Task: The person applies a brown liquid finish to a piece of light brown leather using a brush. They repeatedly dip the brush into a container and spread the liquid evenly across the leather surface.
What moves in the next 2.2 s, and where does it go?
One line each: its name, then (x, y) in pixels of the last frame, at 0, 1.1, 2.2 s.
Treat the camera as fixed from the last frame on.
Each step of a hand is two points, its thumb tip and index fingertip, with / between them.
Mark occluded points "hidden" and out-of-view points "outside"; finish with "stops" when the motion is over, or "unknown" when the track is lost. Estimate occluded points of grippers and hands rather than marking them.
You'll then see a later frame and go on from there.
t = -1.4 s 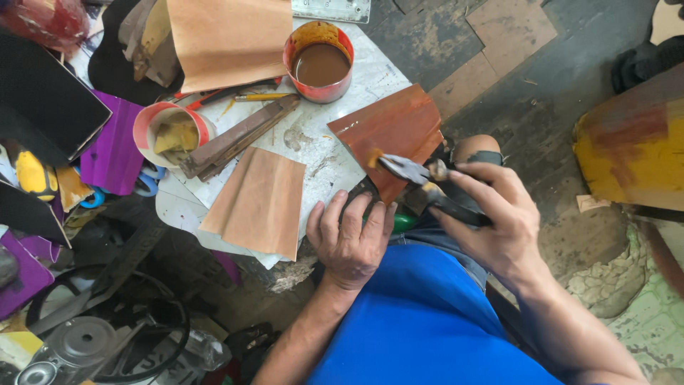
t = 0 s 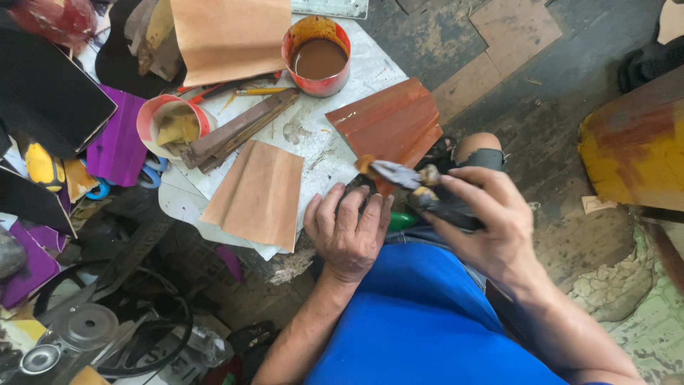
pliers gripping a small sponge applicator: (417, 185) (484, 156) (422, 173)
left hand: (393, 198)/(380, 198) (384, 193)/(376, 195) (358, 190)/(349, 192)
right hand: (431, 213)/(442, 178) (481, 182)/(505, 156) (452, 191)/(447, 151)

